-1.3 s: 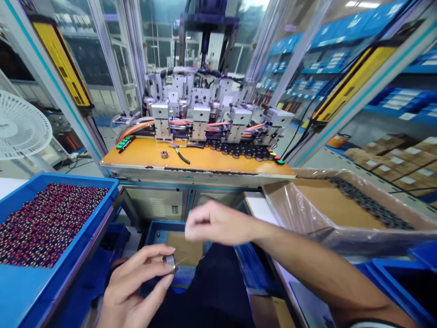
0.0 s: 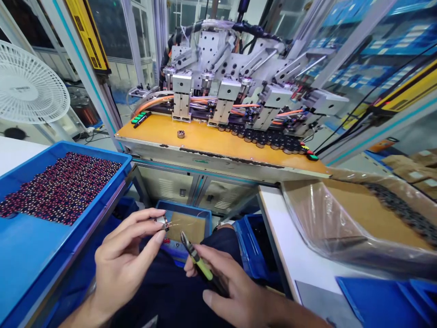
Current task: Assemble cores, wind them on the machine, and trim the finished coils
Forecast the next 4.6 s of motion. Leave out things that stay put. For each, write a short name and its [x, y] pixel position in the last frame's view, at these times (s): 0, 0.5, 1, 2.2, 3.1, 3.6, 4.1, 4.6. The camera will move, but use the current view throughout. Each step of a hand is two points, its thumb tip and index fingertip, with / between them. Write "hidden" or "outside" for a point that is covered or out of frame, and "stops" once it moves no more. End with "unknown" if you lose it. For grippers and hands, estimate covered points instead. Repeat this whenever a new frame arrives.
copper-wound stator coil: [163, 223] [163, 225] [165, 226] [162, 236] [154, 230] [59, 251] outside outside
green and black wire cutters: [198, 261] [192, 254] [193, 243] [190, 262] [205, 210] [203, 175] [202, 151] [201, 133]
left hand: [160, 233]/[165, 227] [159, 236]/[165, 229] [161, 237]/[167, 233] [152, 250]/[144, 241] [153, 236]/[151, 226] [51, 248]/[68, 240] [14, 221]/[10, 220] [13, 218]/[6, 218]
right hand: [205, 294]/[195, 246] [198, 285]/[184, 238] [194, 268]/[181, 236] [197, 303]/[176, 249] [207, 217]/[192, 193] unknown

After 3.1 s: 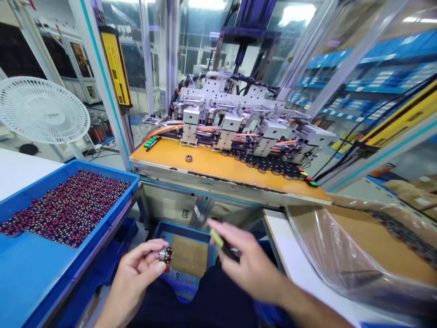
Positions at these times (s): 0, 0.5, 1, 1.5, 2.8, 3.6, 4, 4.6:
copper-wound stator coil: [165, 255] [68, 276] [1, 251] [3, 245] hidden hidden hidden hidden
copper-wound stator coil: [189, 159] [189, 159] [189, 159] [189, 159] [183, 219] [192, 265] [187, 266] [194, 277]
green and black wire cutters: [215, 235] [211, 197] [208, 173] [206, 157] [214, 159] stops
left hand: [165, 262]/[162, 251] [63, 272]/[76, 264] [19, 239]/[14, 239] [18, 236]/[11, 236] [193, 224]/[181, 195] [188, 276]/[186, 242] [186, 275]/[179, 240] [198, 291]/[199, 264]

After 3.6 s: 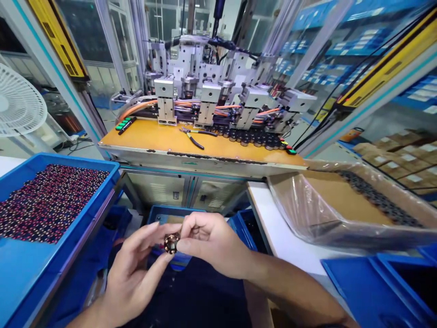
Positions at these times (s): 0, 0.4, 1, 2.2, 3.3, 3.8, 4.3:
copper-wound stator coil: [171, 243] [167, 245] [174, 253] [181, 273] [177, 271] [176, 278] [176, 283]
left hand: [167, 254]/[156, 224] [164, 254]/[149, 223] [175, 267]/[175, 242] [183, 286]/[187, 258] [176, 285]/[181, 254] [181, 301]/[186, 267] [169, 313]/[183, 273]
right hand: [175, 247]/[184, 241] [175, 249]/[183, 248] [182, 250]/[189, 253] [172, 254]/[180, 258] [187, 259]/[188, 272] [190, 272]/[193, 287] [198, 294]/[188, 286]

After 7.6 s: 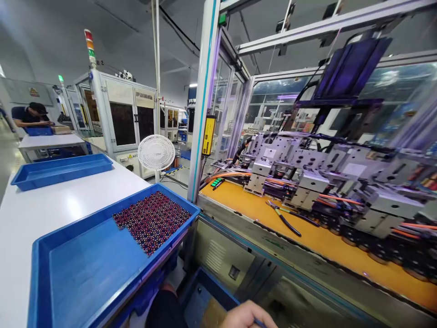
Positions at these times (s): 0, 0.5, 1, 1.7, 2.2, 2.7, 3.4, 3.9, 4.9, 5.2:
copper-wound stator coil: hidden hidden outside outside [276, 324] [283, 326] outside [275, 325] [258, 298] [246, 285]

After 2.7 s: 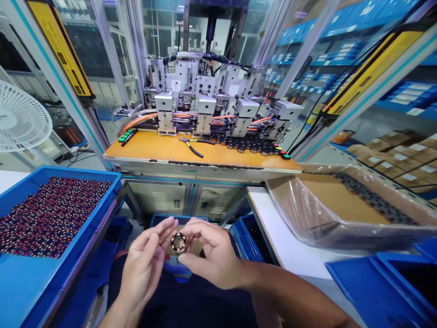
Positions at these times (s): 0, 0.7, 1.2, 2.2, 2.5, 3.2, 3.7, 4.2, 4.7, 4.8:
copper-wound stator coil: [179, 243] [182, 245] [175, 246] [157, 239] [145, 236] [164, 238] [164, 243] [161, 248] [164, 250] [162, 251]
green and black wire cutters: [193, 146] [193, 146] [193, 146] [189, 145] [192, 153] [196, 265] [195, 267] [204, 265] [199, 274] [198, 275]
left hand: [159, 233]/[164, 231] [182, 257]/[185, 239] [175, 254]/[178, 244] [153, 250]/[159, 245] [143, 246]/[145, 241] [162, 247]/[167, 241] [162, 255]/[167, 248] [157, 262]/[154, 258] [156, 269]/[145, 259] [155, 270]/[145, 260]
right hand: [178, 254]/[178, 241] [186, 265]/[185, 252] [214, 232]/[214, 237] [185, 151]/[189, 143] [190, 161]/[192, 153] [204, 290]/[183, 250] [198, 286]/[180, 252] [211, 290]/[188, 253] [213, 311]/[179, 265] [211, 313]/[178, 277]

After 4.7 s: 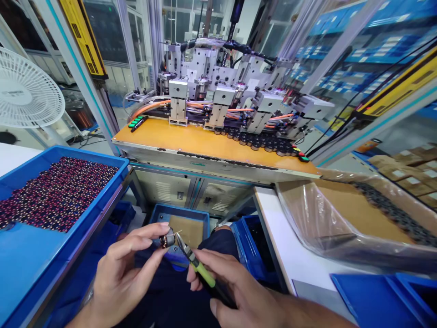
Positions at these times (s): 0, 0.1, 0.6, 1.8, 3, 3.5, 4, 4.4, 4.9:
copper-wound stator coil: [167, 239] [166, 240] [165, 240] [6, 254] hidden hidden hidden hidden hidden
green and black wire cutters: [199, 266] [197, 267] [195, 266] [177, 137] [193, 127] stops
left hand: [158, 256]/[148, 245] [157, 256]/[148, 246] [156, 257]/[147, 248] [22, 245]/[18, 245] unknown
right hand: [212, 305]/[182, 255] [210, 306]/[179, 267] [203, 307]/[188, 296] [176, 141]/[181, 137] outside unknown

